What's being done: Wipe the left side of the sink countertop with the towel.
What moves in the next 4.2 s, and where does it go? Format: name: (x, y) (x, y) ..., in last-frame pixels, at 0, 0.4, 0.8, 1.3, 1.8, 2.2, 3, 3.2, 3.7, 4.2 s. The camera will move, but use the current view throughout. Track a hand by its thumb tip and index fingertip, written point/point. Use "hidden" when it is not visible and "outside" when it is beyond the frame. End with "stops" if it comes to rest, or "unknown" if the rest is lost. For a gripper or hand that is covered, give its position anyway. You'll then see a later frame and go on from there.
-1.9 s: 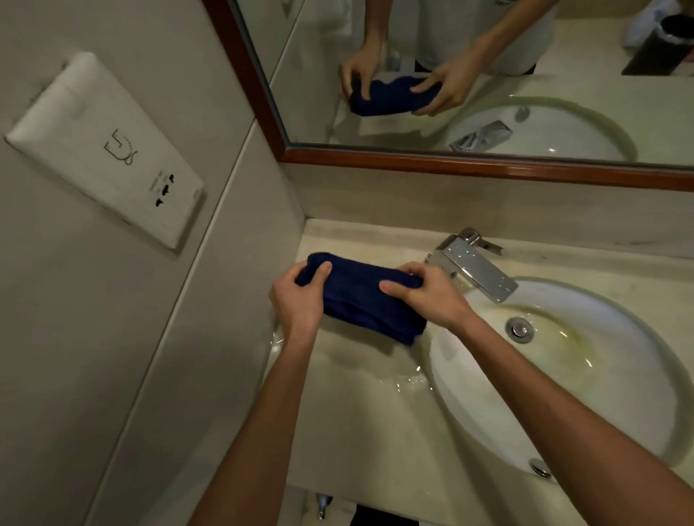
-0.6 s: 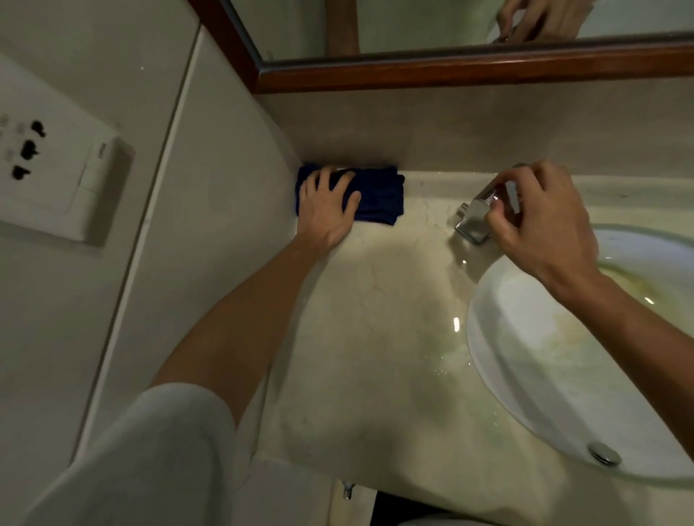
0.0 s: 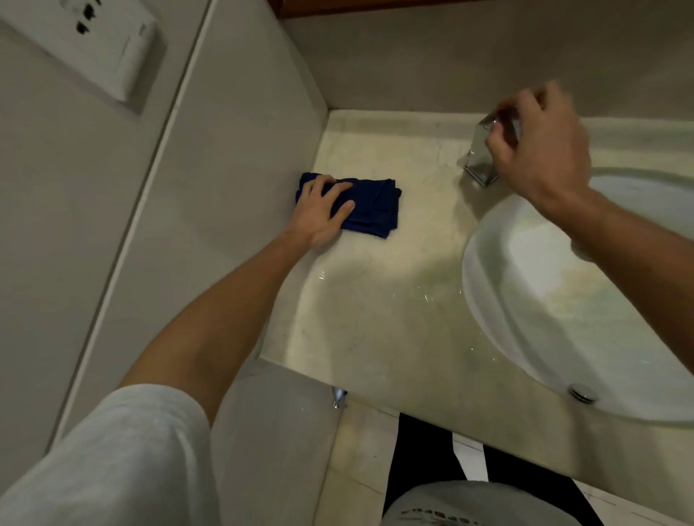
dark blue towel: (352, 205) (348, 235) (342, 255) (329, 286) (325, 301) (330, 303) (424, 308) (494, 289) (427, 291) (351, 173)
left hand: (348, 202)/(345, 187) (329, 230)/(333, 217) (316, 252)/(323, 239) (308, 295)/(306, 272) (308, 313)/(299, 289) (335, 314)/(336, 272) (441, 309)/(422, 292) (507, 293)/(488, 274) (417, 275)/(413, 259) (352, 163)/(347, 147)

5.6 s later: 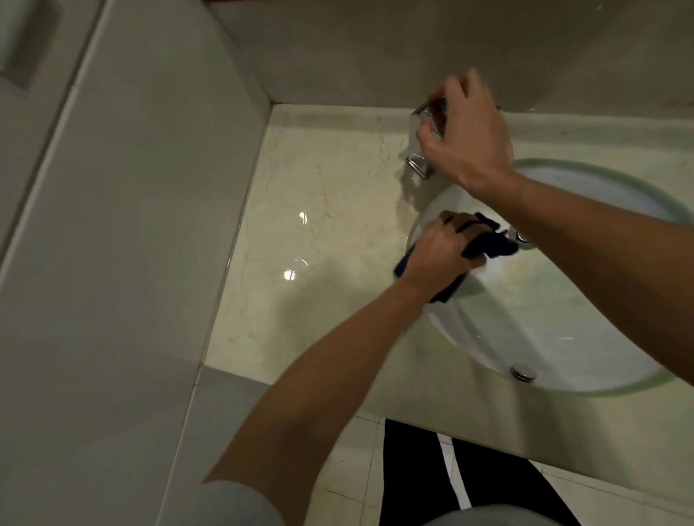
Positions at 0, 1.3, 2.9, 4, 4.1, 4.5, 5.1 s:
dark blue towel: (468, 247) (465, 275) (532, 337) (302, 235) (310, 222) (287, 216) (319, 134)
left hand: (474, 259)/(477, 231) (469, 287)/(467, 251) (521, 310)/(507, 304) (271, 221)/(256, 204) (308, 234)/(279, 207) (273, 206)/(281, 208) (329, 157)/(325, 126)
right hand: (423, 116)/(440, 101) (423, 119)/(441, 100) (431, 123)/(437, 134) (422, 120)/(438, 102) stops

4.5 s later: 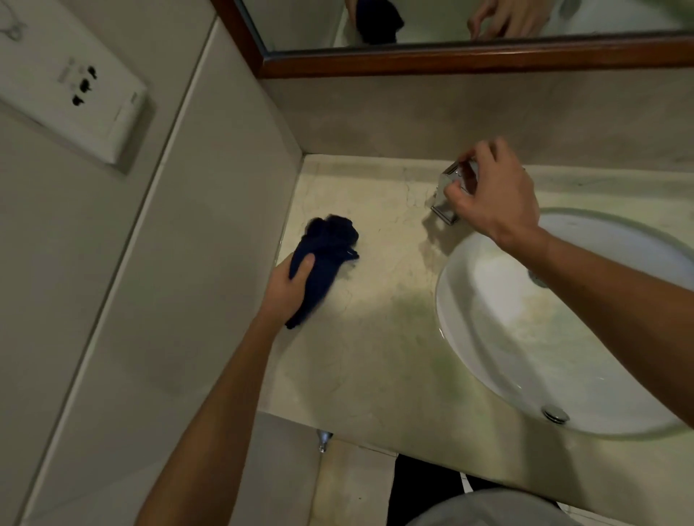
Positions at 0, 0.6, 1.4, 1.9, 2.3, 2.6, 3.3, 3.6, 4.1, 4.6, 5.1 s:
dark blue towel: (322, 260) (348, 182) (347, 179) (323, 280) (362, 355) (503, 377) (353, 190) (378, 172) (409, 282) (522, 386) (351, 362)
left hand: (312, 253)/(317, 253) (359, 204)/(355, 175) (354, 189)/(345, 168) (324, 296)/(307, 272) (383, 383)/(346, 357) (530, 404)/(489, 387) (349, 192)/(343, 203) (384, 177)/(368, 168) (418, 303)/(410, 275) (529, 405)/(510, 382) (366, 365)/(342, 362)

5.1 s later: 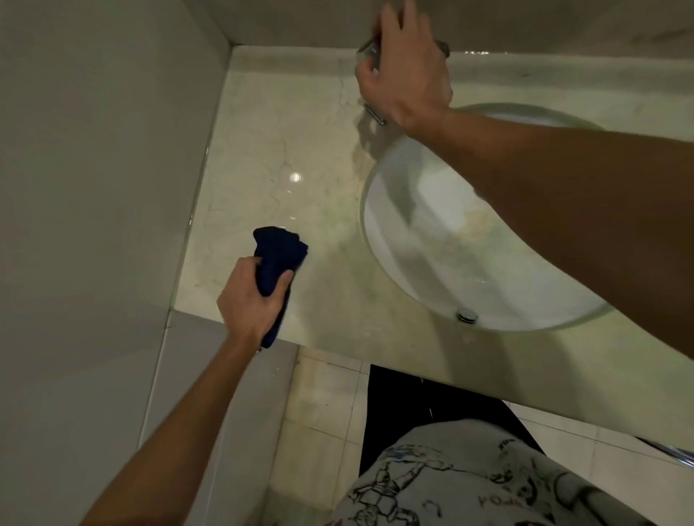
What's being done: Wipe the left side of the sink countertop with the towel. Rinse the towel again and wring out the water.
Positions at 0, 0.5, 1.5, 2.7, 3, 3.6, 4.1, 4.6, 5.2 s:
dark blue towel: (275, 269) (536, 312) (346, 137) (356, 176) (393, 177) (424, 153) (429, 150) (441, 194) (443, 167)
chrome faucet lever handle: (435, 45) (435, 45) (435, 45) (435, 45) (435, 45) (426, 34) (434, 34) stops
left hand: (286, 270)/(263, 267) (531, 322)/(515, 315) (355, 139)/(343, 139) (359, 163)/(365, 157) (408, 179)/(401, 161) (439, 166)/(429, 163) (446, 153)/(432, 159) (462, 222)/(442, 183) (461, 150)/(451, 141)
right hand: (373, 52)/(386, 29) (375, 52)/(386, 33) (369, 54)/(382, 34) (372, 43)/(381, 31) (463, 20)/(461, 22) (438, 42)/(436, 38) (478, 81)/(470, 118) (420, 155)/(415, 166) (426, 190)/(441, 146)

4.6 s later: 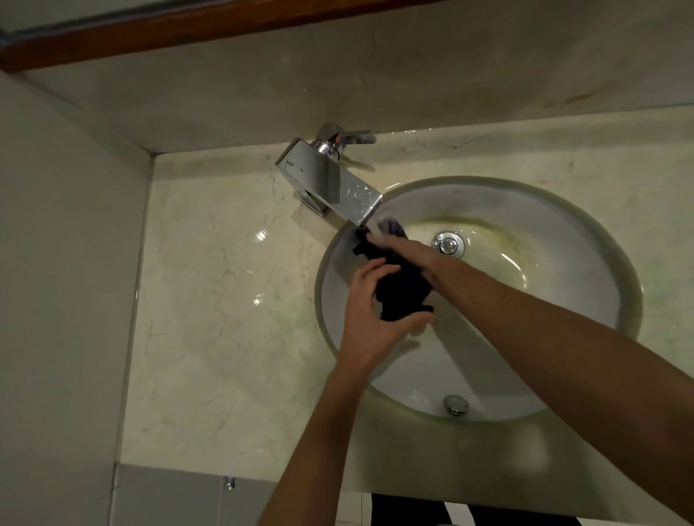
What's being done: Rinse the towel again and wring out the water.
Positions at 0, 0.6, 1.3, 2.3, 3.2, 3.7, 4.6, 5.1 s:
dark blue towel: (398, 280) (394, 250) (371, 250) (435, 271) (459, 279) (453, 291) (462, 281) (462, 290)
left hand: (426, 311)/(397, 270) (408, 233)/(395, 226) (385, 239)/(372, 229) (416, 243)/(421, 226) (463, 217)/(470, 214) (448, 219)/(454, 230) (465, 232)/(466, 238) (462, 213)/(463, 220)
right hand: (368, 240)/(366, 253) (382, 274)/(387, 226) (385, 276)/(372, 246) (426, 206)/(411, 229) (429, 290)/(441, 286) (428, 296)/(430, 301) (443, 299)/(457, 300) (448, 287)/(440, 303)

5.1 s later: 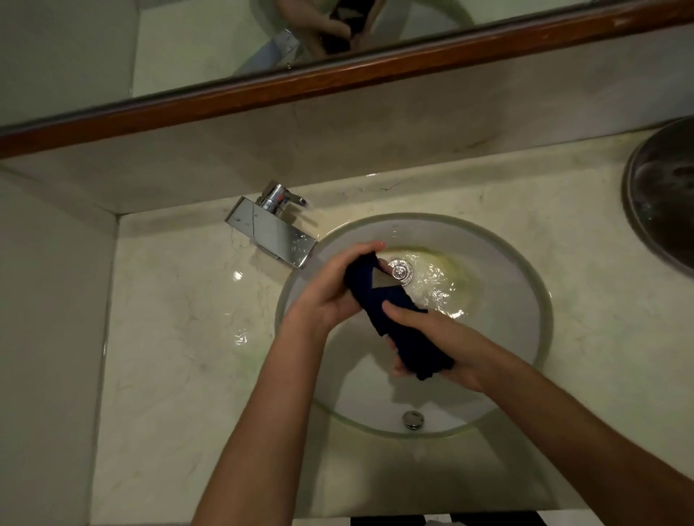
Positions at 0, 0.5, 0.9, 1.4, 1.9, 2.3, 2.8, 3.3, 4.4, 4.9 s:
dark blue towel: (395, 314) (407, 313) (399, 339) (386, 356) (384, 346) (397, 292) (391, 288) (408, 307) (399, 319) (403, 310)
left hand: (387, 249)/(392, 253) (397, 243)/(387, 230) (392, 305)/(394, 310) (377, 319)/(378, 314) (379, 309)/(376, 307) (364, 269)/(366, 283) (370, 271)/(374, 260) (413, 300)/(396, 276) (397, 315)/(374, 295) (367, 323)/(368, 312)
right hand: (379, 314)/(379, 328) (407, 322)/(395, 352) (391, 363)/(405, 353) (384, 363)/(389, 349) (382, 353)/(389, 333) (413, 320)/(420, 299) (399, 329)/(398, 291) (405, 335)/(411, 253) (418, 302)/(419, 293) (447, 279)/(440, 283)

